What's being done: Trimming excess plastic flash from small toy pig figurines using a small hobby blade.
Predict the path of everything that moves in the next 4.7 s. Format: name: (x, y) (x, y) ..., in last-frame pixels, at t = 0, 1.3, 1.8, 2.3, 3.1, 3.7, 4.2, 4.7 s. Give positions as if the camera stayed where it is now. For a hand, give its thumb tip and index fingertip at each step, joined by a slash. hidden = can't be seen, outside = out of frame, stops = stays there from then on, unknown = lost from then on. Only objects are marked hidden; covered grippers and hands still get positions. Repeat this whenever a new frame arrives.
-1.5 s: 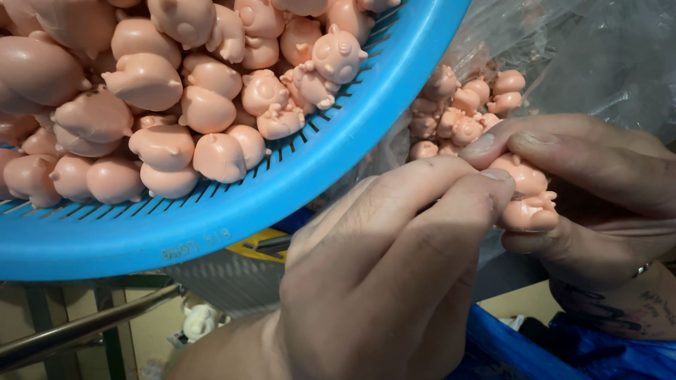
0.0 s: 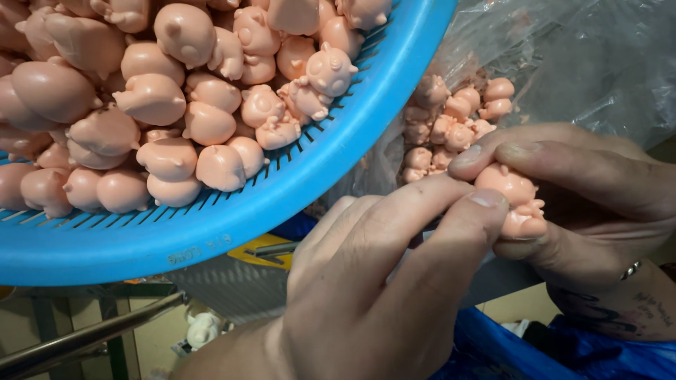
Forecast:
small hobby blade: hidden (443, 230) (463, 243) (459, 223) (493, 202) (491, 198) stops
pink toy pig figurine: (513, 202) (517, 192) (524, 184) (523, 190) (525, 196) (521, 201) (516, 203) (517, 197)
left hand: (490, 221)/(498, 199) (519, 231)/(510, 209) (517, 215)/(502, 208) (519, 221)/(509, 208) (475, 224)/(468, 208) (473, 217)/(466, 208) stops
right hand: (498, 240)/(506, 159) (505, 229)/(512, 141) (505, 232)/(520, 132) (493, 240)/(513, 139) (515, 203)/(495, 161) (532, 236)/(493, 171) (524, 235)/(494, 175) (539, 227)/(491, 169)

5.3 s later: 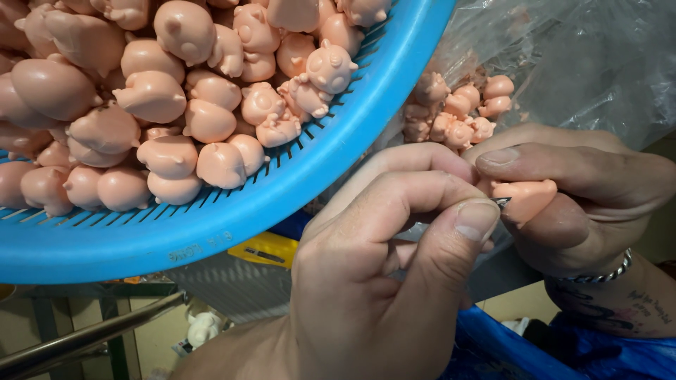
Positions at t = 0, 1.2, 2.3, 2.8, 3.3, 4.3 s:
pink toy pig figurine: (522, 198) (520, 194) (529, 194) (530, 188) (512, 188) (510, 197)
left hand: (483, 221)/(481, 210) (490, 219)/(486, 207) (465, 214)/(471, 195) (460, 216)/(461, 197) (469, 225)/(469, 213) (468, 223)/(466, 210)
right hand: (523, 213)/(494, 168) (543, 221)/(495, 167) (541, 220)/(516, 147) (536, 239)/(519, 121) (490, 229)/(507, 159) (495, 230)/(496, 172)

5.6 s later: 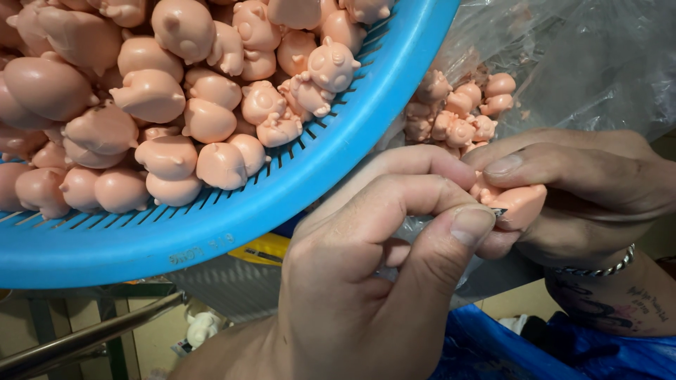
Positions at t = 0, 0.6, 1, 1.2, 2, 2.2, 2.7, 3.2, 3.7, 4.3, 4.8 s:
small hobby blade: (497, 212) (501, 217) (488, 214) (494, 217) (515, 231) (513, 233) (504, 224) (489, 205) (482, 198) (477, 205) (481, 209)
pink toy pig figurine: (511, 202) (514, 200) (503, 169) (515, 187) (546, 163) (544, 163) (524, 169) (504, 183) (496, 196) (498, 198) (497, 183)
left hand: (469, 225)/(470, 207) (462, 223)/(468, 207) (467, 226)/(470, 208) (476, 226)/(475, 212) (471, 227)/(477, 210) (476, 232)/(482, 214) (477, 233)/(487, 217) (462, 217)/(461, 206) (459, 213)/(458, 199) (460, 215)/(453, 196) (462, 215)/(451, 195)
right hand: (494, 231)/(497, 178) (497, 232)/(500, 175) (535, 193)/(482, 147) (547, 165)/(492, 180) (569, 139)/(501, 124) (563, 186)/(495, 129) (587, 172)/(516, 137) (505, 223)/(490, 146) (504, 251)/(497, 166) (483, 242)/(492, 167) (500, 235)/(516, 150)

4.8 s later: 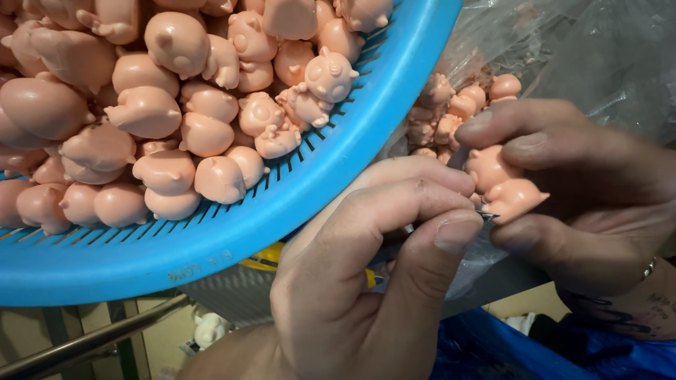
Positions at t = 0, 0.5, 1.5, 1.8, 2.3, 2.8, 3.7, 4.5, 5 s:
small hobby blade: (487, 216) (495, 203) (498, 209) (499, 210) (497, 206) (498, 208) hidden hidden (563, 260)
left hand: (468, 223)/(456, 202) (473, 229)/(465, 205) (494, 232)/(487, 204) (484, 223)/(478, 200) (478, 218)/(474, 195) (479, 219)/(472, 194) (540, 275)/(546, 256) (563, 319)/(556, 298) (543, 269)/(535, 248)
right hand: (508, 239)/(524, 152) (531, 211)/(495, 130) (527, 214)/(483, 143) (519, 213)/(482, 143) (517, 213)/(479, 151) (517, 215)/(479, 153) (568, 124)/(541, 95) (288, 80)/outside outside

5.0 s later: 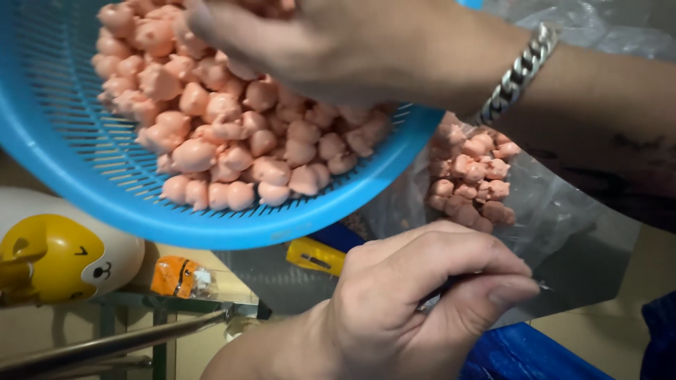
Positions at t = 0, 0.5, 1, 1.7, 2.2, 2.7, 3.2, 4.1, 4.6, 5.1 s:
small hobby blade: (541, 285) (529, 311) (526, 264) (514, 278) (511, 258) (502, 247) (494, 246) (496, 248) (503, 255) (493, 243)
pink toy pig figurine: hidden hidden (517, 188) (535, 220) (531, 227) (517, 226) stops
left hand: (526, 292)/(519, 275) (509, 311)/(503, 287) (505, 281)/(518, 254) (504, 298)/(495, 269) (488, 283)/(485, 250) (484, 266)/(484, 253) (473, 262)/(474, 254) (477, 263)/(479, 256) (486, 265)/(486, 256) (473, 256)/(478, 245)
right hand: (219, 21)/(221, 20) (549, 32)/(506, 24) (554, 228)/(498, 140) (529, 262)/(539, 181) (544, 252)/(532, 208) (531, 244)/(499, 202) (522, 244)/(512, 205) (517, 243)/(503, 205) stops

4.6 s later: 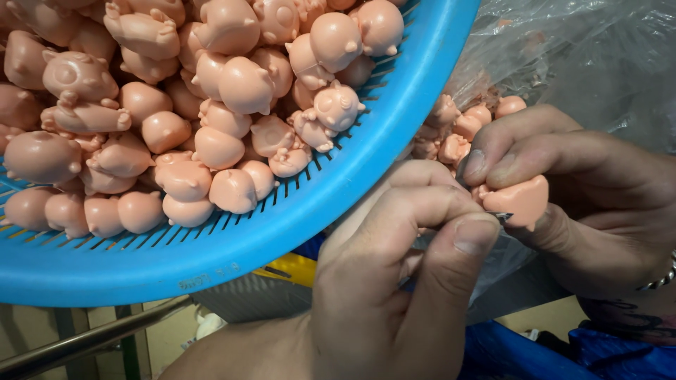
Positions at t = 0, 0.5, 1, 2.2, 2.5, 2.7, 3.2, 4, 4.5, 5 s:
small hobby blade: (501, 216) (491, 204) (503, 214) (498, 211) (480, 202) (480, 197) (471, 196) (474, 192) (478, 191) (481, 192)
pink toy pig figurine: (514, 201) (514, 201) (513, 196) (516, 179) (502, 176) (511, 169) (499, 186) stops
left hand: (483, 227)/(483, 220) (468, 218)/(475, 208) (483, 228)/(487, 222) (475, 224)/(483, 216) (465, 217)/(469, 211) (461, 218)/(464, 192) (463, 211)/(456, 177) (470, 214)/(459, 190) stops
right hand: (514, 220)/(498, 178) (510, 219)/(502, 178) (521, 221)/(499, 175) (529, 196)/(514, 125) (522, 214)/(500, 133) (529, 215)/(502, 124) (506, 242)/(500, 153) (502, 238)/(515, 153) stops

